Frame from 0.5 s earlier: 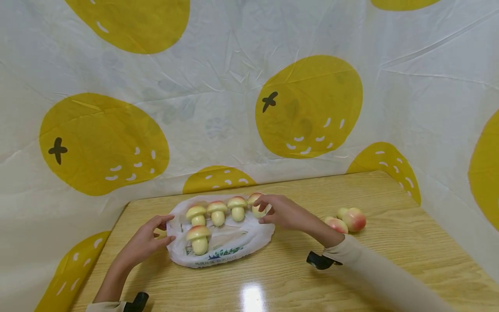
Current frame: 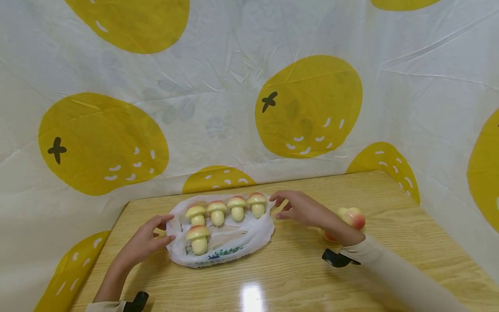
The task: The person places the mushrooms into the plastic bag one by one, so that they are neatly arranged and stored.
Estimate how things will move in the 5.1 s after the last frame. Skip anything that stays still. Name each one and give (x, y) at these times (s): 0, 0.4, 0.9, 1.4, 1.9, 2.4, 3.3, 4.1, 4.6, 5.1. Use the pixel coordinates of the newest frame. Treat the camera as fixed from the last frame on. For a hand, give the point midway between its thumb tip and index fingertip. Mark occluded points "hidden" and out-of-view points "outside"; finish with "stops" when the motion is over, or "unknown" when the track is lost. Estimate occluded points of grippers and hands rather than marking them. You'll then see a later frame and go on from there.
yellow toy mushroom with red-tinted cap: (330, 234) (330, 234) (330, 234) (330, 234) (330, 234) (329, 229) (314, 226) (313, 225) stops
right hand: (278, 210) (291, 208) (310, 208) (327, 212) (336, 220) (336, 225) (322, 222) (317, 222) (315, 222) (312, 221)

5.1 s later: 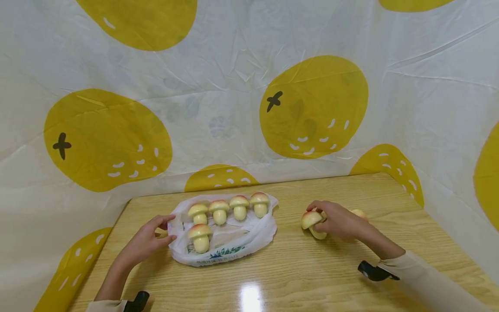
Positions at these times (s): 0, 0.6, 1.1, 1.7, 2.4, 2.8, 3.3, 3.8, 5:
yellow toy mushroom with red-tinted cap: (314, 224) (304, 218) (292, 213) (276, 209) (255, 209) (243, 215) (233, 220) (225, 226) (223, 231)
right hand: (315, 221) (306, 215) (295, 211) (279, 206) (257, 208) (245, 211) (234, 216) (227, 222) (225, 226)

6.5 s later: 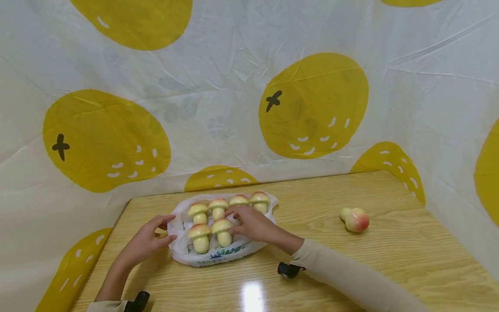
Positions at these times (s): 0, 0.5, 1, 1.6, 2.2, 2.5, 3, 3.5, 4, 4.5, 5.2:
right hand: (231, 225) (248, 218) (267, 211) (291, 205) (312, 204) (322, 204) (338, 202) (349, 202) (355, 206) (355, 209) (359, 208)

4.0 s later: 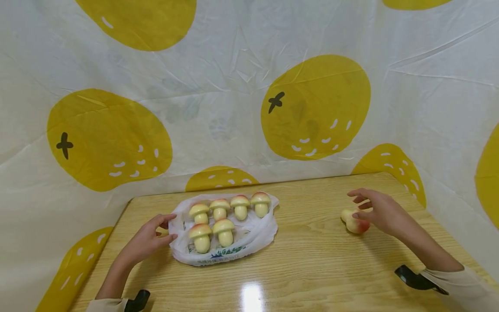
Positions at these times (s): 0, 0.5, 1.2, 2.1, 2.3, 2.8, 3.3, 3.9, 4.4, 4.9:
yellow toy mushroom with red-tinted cap: (356, 221) (356, 221) (355, 220) (348, 214) (347, 213) (349, 216) (347, 216) (343, 214) (329, 209) (315, 207)
right hand: (356, 207) (356, 210) (360, 209) (357, 211) (355, 209) (351, 211) (350, 212) (344, 211) (331, 205) (317, 203)

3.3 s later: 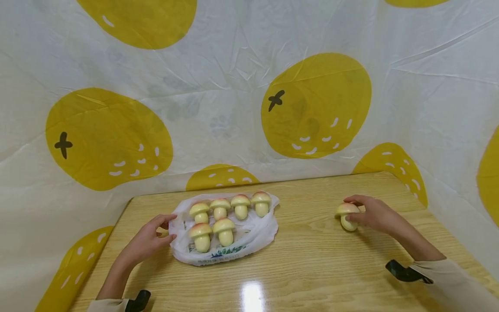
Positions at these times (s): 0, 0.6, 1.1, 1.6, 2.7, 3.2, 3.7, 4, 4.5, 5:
yellow toy mushroom with red-tinted cap: (348, 216) (344, 214) (330, 209) (316, 207) (283, 204) (270, 206) (259, 210) (253, 211) (247, 219) (247, 227)
right hand: (351, 211) (345, 210) (332, 204) (318, 202) (286, 202) (273, 203) (260, 208) (254, 209) (249, 216) (249, 224)

